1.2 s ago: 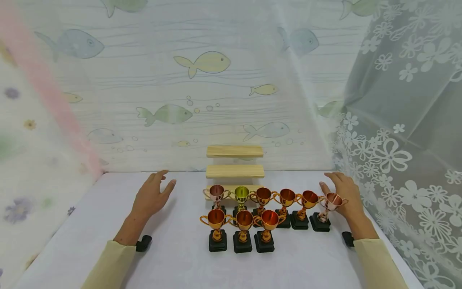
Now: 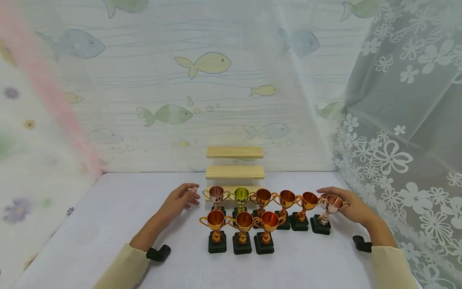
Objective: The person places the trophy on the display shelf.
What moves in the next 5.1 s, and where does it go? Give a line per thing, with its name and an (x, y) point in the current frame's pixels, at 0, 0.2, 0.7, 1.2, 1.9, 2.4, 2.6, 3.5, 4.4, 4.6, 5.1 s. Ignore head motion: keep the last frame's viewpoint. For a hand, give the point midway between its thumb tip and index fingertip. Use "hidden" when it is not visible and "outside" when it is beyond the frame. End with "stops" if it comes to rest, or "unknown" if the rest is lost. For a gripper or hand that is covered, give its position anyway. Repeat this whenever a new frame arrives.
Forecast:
pale rose-gold trophy with black base: (327, 214) (327, 214) (328, 214) (328, 215) (330, 211) (335, 206) (338, 203) (342, 186) (339, 168) (334, 160) (317, 139)
left hand: (196, 188) (199, 188) (204, 192) stops
right hand: (324, 199) (325, 203) (329, 215) (323, 213) (325, 210) (329, 204) (332, 201) (339, 188) (335, 171) (330, 163) (313, 140)

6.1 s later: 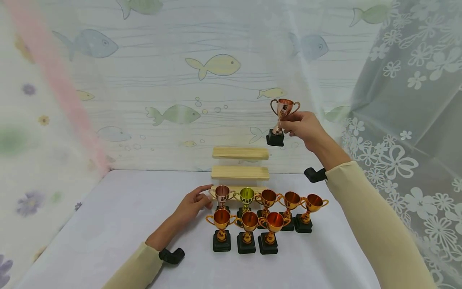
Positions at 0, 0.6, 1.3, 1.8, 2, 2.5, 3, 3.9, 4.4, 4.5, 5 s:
pale rose-gold trophy with black base: (280, 121) (260, 125) (237, 130) (228, 133) (224, 134) stops
right hand: (278, 122) (258, 125) (235, 130) (225, 133) (222, 135) (222, 135) (221, 135) (221, 136) (230, 141) (232, 143) (256, 150)

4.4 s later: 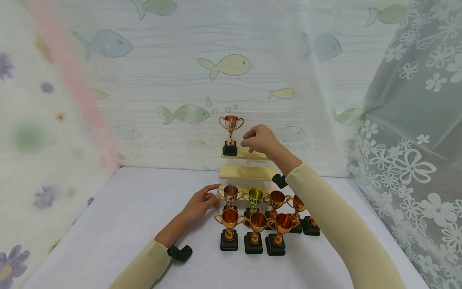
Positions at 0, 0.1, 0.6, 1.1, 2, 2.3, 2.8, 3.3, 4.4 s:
orange-bronze trophy with black base: (314, 219) (314, 219) (314, 219) (314, 219) (314, 219) (314, 219) (314, 219) (332, 224) (343, 216)
right hand: (240, 141) (242, 143) (266, 150) (289, 166) (317, 192) (317, 197) (316, 209) (314, 215) (323, 202)

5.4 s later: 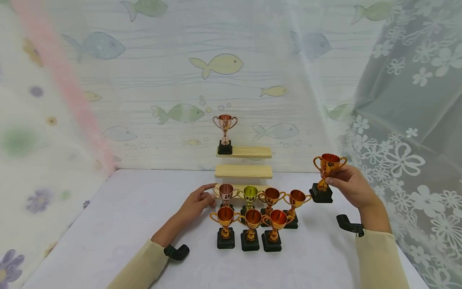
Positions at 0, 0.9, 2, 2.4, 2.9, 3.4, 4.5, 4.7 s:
orange-bronze trophy with black base: (326, 177) (305, 151) (268, 134) (259, 133) (253, 134) (249, 134) stops
right hand: (323, 176) (301, 150) (266, 133) (258, 133) (252, 132) (247, 133) stops

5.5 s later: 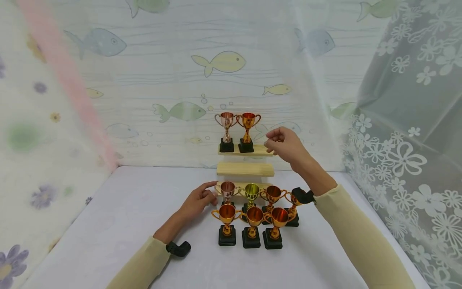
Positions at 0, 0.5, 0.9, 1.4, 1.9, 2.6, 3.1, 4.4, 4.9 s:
orange-bronze trophy with black base: (295, 207) (295, 207) (295, 207) (295, 207) (295, 207) (295, 207) (294, 206) (297, 186) (298, 173)
right hand: (264, 140) (279, 154) (288, 162) (294, 171) (295, 184) (292, 202) (291, 207) (295, 186) (295, 172)

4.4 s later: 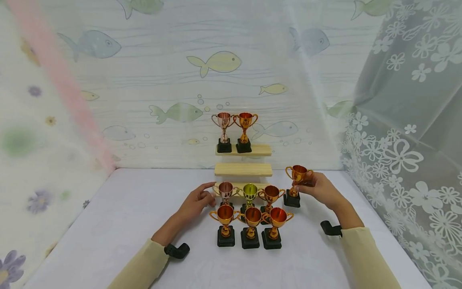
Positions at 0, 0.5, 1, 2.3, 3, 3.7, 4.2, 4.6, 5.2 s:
orange-bronze trophy with black base: (295, 185) (296, 172) (295, 164) (272, 134) (266, 132) stops
right hand: (293, 185) (293, 172) (291, 165) (269, 136) (262, 134) (260, 134) (263, 132) (274, 138) (276, 156)

